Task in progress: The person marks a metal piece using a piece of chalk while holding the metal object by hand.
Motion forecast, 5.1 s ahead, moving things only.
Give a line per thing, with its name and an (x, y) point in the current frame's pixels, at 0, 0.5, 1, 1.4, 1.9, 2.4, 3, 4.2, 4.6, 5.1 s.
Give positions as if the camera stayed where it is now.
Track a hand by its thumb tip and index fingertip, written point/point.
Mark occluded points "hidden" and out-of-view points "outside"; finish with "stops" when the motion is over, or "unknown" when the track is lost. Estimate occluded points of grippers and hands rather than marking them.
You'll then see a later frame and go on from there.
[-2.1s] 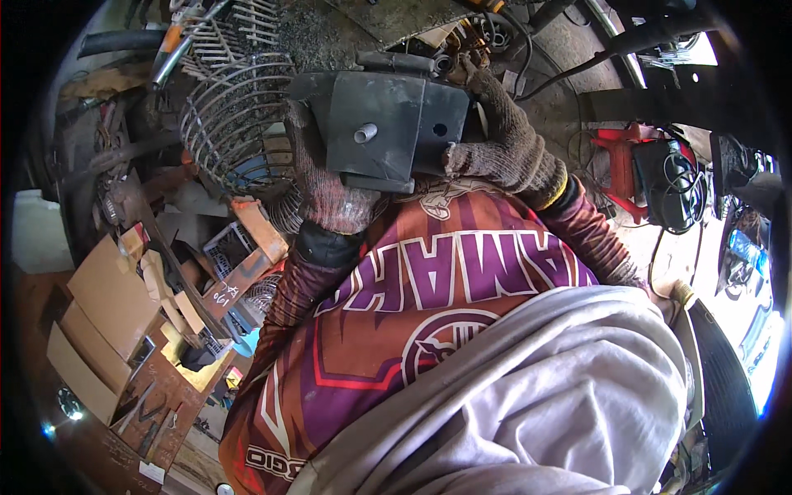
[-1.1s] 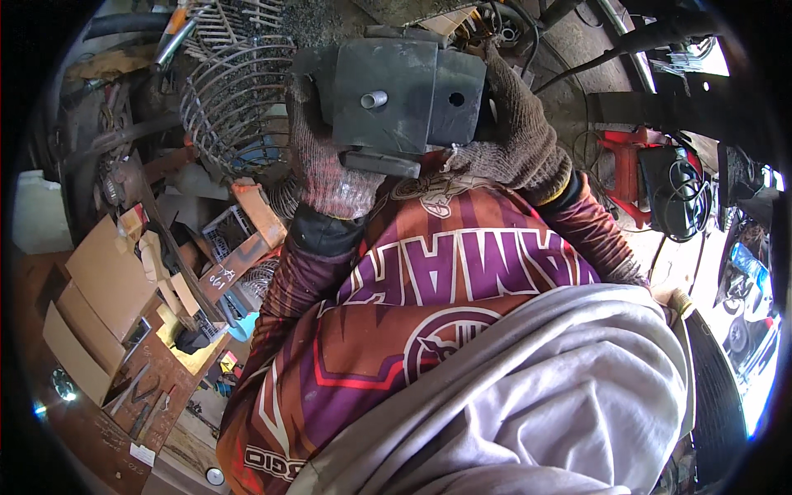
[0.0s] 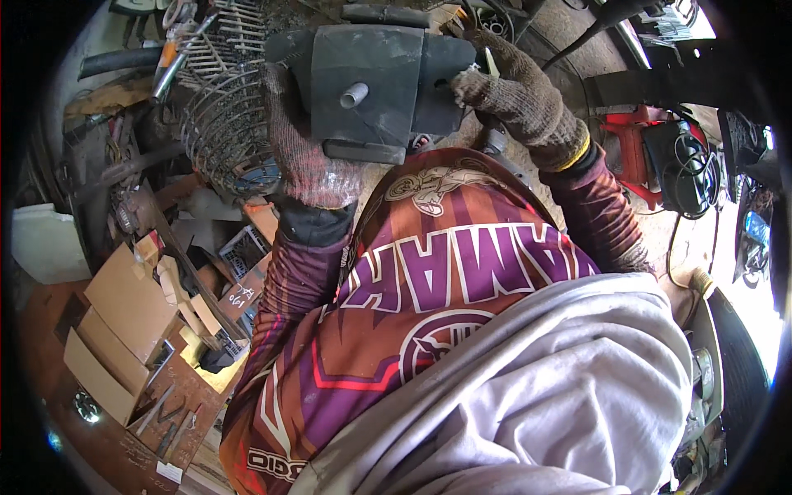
dark metal mount with threaded stud: (368, 85) (382, 78) (375, 73) (367, 70) (360, 103) (362, 126) (368, 60) (374, 99) (397, 131) (394, 123)
white chalk stick: (490, 63) (489, 66) (489, 69) (488, 72) (476, 107) (483, 130) (492, 34) (480, 64) (496, 102) (495, 104)
left hand: (268, 79)/(323, 44) (268, 74)/(328, 34) (276, 75)/(330, 45) (272, 84)/(327, 54) (250, 110)/(308, 67) (258, 133)/(305, 93) (283, 70)/(333, 50) (303, 91)/(334, 72) (318, 116)/(338, 96) (309, 113)/(340, 94)
right hand: (460, 86)/(450, 37) (488, 44)/(469, 54) (483, 42)/(460, 47) (451, 92)/(450, 19) (436, 153)/(446, 50) (449, 163)/(465, 61) (481, 60)/(439, 8) (443, 86)/(431, 49) (465, 130)/(456, 71) (464, 153)/(458, 60)

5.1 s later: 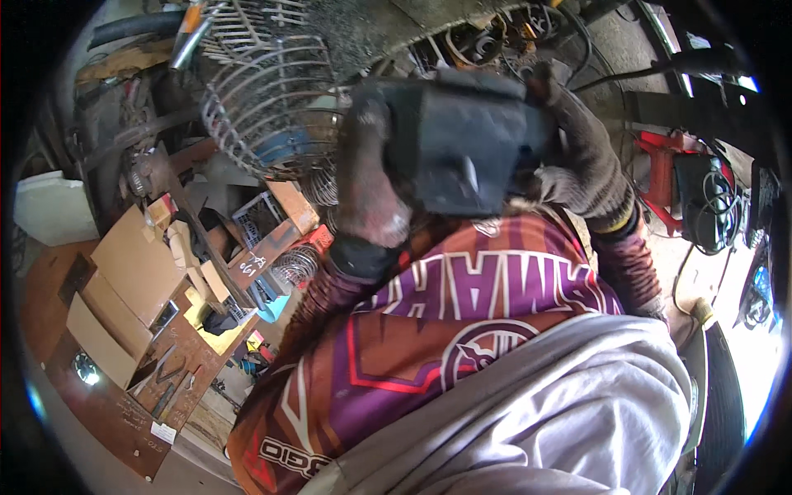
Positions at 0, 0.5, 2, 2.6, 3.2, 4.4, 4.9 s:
dark metal mount with threaded stud: (455, 139) (445, 87) (414, 85) (428, 131) (414, 138) (437, 111) (448, 111)
white chalk stick: (563, 140) (548, 96) (550, 104) (555, 149) hidden (594, 151) hidden
left hand: (361, 113)/(395, 93) (345, 67)/(391, 54) (314, 113)/(341, 93) (316, 137)/(347, 102) (324, 136)/(337, 96) (374, 99)/(381, 73) (396, 115)/(369, 75)
right hand: (523, 184)/(532, 81) (518, 146)/(536, 28) (501, 148)/(568, 18) (501, 176)/(554, 66) (581, 141)/(570, 122) (567, 156)/(571, 104) (537, 139)/(519, 101)

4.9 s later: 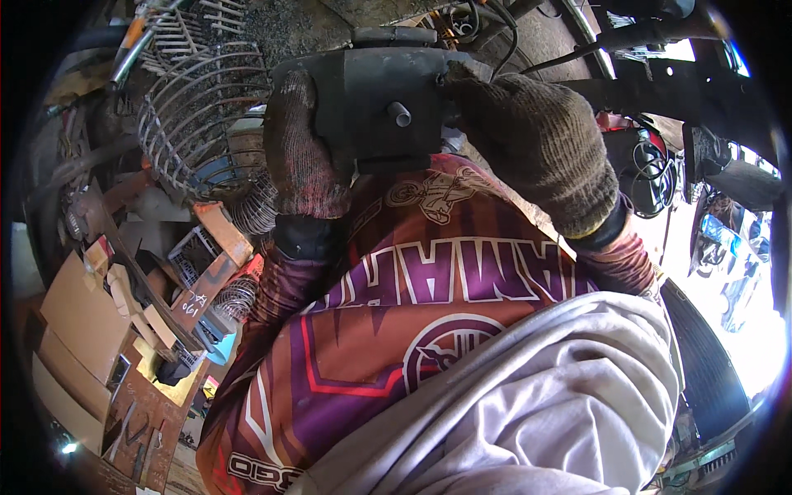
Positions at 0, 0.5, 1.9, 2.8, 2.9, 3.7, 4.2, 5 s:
dark metal mount with threaded stud: (386, 104) (391, 101) (388, 103) (384, 106) (387, 105) (379, 93) (381, 92) (378, 87)
left hand: (334, 111)/(306, 72) (319, 85)/(317, 63) (324, 92)/(320, 64) (302, 93)/(321, 77) (305, 93)/(322, 75) (289, 79)/(316, 65) (290, 76)/(312, 60) (276, 79)/(306, 56)
right hand: (479, 119)/(461, 83) (478, 112)/(460, 86) (466, 111)/(441, 79) (466, 116)/(434, 80) (466, 114)/(435, 79) (466, 104)/(444, 72) (466, 98)/(436, 65) (463, 103)/(446, 69)

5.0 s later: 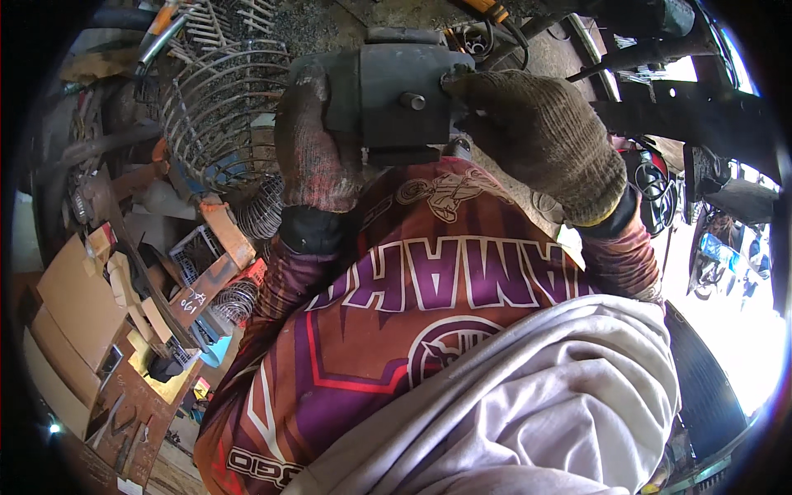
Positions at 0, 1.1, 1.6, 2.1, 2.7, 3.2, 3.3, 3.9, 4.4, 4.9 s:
dark metal mount with threaded stud: (396, 97) (364, 110) (352, 80) (391, 37) (240, 63) (240, 49) (239, 54) (286, 56) (296, 55) (300, 48)
white chalk stick: hidden (495, 74) (458, 47) (435, 31) (399, 11) (416, 8) (411, 12) (403, 17) (400, 34) hidden
left hand: (303, 81)/(330, 63) (269, 87)/(299, 72) (309, 61)/(266, 41) (378, 148)/(389, 55) (103, 131)/(130, 75) (141, 75)/(153, 47) (139, 80)/(152, 51) (167, 66)/(187, 45) (175, 58)/(193, 38) (195, 58)/(191, 44)
right hand: (475, 113)/(460, 81) (513, 92)/(489, 87) (451, 65)/(423, 60) outside (418, 20)/(382, 25) (449, 19)/(417, 24) (435, 12)/(392, 22) (433, 37)/outside (416, 47)/(386, 4) (421, 39)/(395, 5)

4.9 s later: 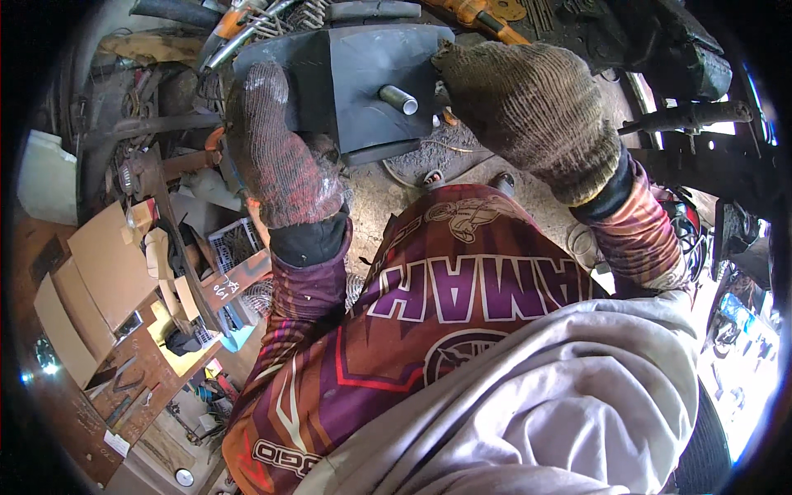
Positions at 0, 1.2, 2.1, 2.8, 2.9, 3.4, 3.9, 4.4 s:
dark metal mount with threaded stud: (361, 89) (364, 83) (365, 83) (367, 85) (369, 87) (370, 79) (368, 80) (335, 89)
left hand: (273, 85)/(267, 67) (276, 85)/(275, 64) (283, 78)/(277, 55) (298, 84)/(277, 61) (298, 82)/(278, 63) (290, 71)/(279, 60) (284, 79)/(276, 62) (233, 94)/(255, 67)
right hand: (462, 96)/(442, 65) (463, 93)/(447, 61) (459, 94)/(439, 59) (469, 91)/(449, 57) (470, 96)/(452, 60) (464, 92)/(450, 59) (484, 84)/(465, 62) (575, 34)/(578, 13)

